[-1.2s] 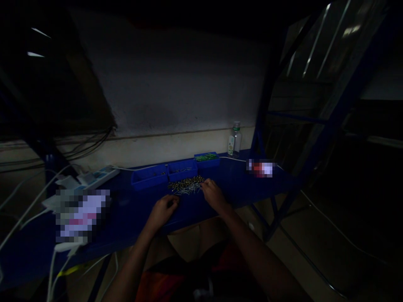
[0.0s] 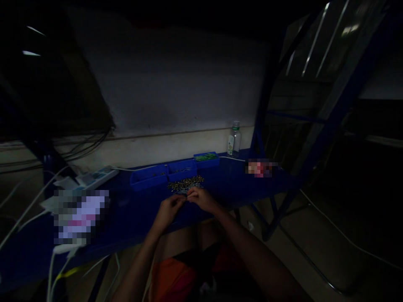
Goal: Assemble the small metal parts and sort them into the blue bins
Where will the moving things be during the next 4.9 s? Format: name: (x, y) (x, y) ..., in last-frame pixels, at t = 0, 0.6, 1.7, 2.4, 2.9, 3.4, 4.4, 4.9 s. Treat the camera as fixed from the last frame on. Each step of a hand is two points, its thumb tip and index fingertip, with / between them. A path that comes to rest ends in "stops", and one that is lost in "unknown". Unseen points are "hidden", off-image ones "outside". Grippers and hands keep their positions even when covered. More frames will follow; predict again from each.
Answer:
right hand: (189, 200)/(187, 197) (188, 203)/(185, 203) (188, 202)/(186, 203) (190, 198)/(188, 199) (189, 200)/(187, 201) (206, 183)/(204, 181) (207, 191)/(206, 190) (189, 198)/(188, 197)

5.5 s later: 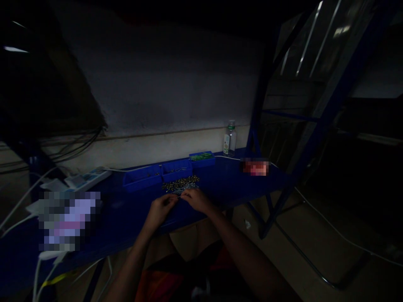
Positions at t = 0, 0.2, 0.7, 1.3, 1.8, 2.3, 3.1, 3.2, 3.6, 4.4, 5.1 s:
left hand: (177, 200)/(179, 198) (177, 200)/(178, 200) (178, 200)/(180, 201) (178, 201)/(180, 202) (175, 196)/(177, 197) (164, 180)/(164, 178) (174, 196)/(175, 195) (180, 200)/(181, 198) (178, 201)/(179, 197) (179, 201)/(180, 196) (180, 202)/(182, 199)
right hand: (182, 197)/(180, 198) (181, 199)/(179, 201) (182, 199)/(181, 200) (182, 203)/(183, 202) (186, 192)/(185, 191) (185, 196)/(183, 197) (184, 197)/(182, 197) (183, 197)/(182, 198) (184, 199)/(181, 201) stops

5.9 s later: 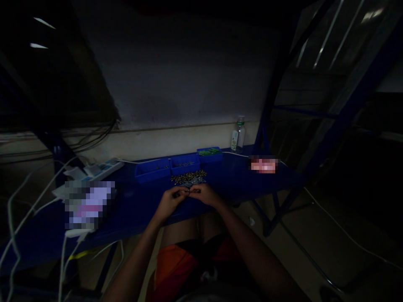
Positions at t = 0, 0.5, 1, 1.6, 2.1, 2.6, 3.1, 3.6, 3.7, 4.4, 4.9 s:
small metal pin assembly: (189, 191) (181, 180) hidden hidden hidden hidden hidden hidden hidden hidden hidden
left hand: (187, 195)/(189, 192) (179, 184)/(180, 181) (169, 182)/(171, 178) (172, 180)/(173, 180) (172, 178)/(173, 178) (187, 193)/(189, 190) (189, 194)/(188, 195) (192, 197)/(190, 193) (191, 196)/(191, 192) (190, 194)/(192, 195) (188, 194)/(191, 195)

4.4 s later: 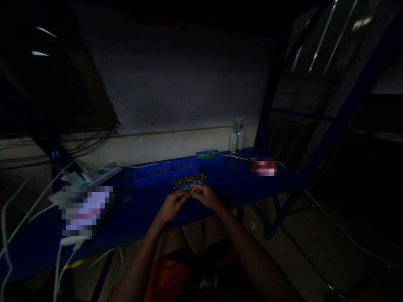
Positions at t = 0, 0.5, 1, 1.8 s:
left hand: (190, 197)/(192, 199) (188, 198)/(191, 199) (189, 196)/(190, 197) (185, 193)/(186, 194)
right hand: (192, 194)/(191, 195) (193, 200)/(191, 197) (192, 197)/(192, 194) (197, 189)/(198, 182)

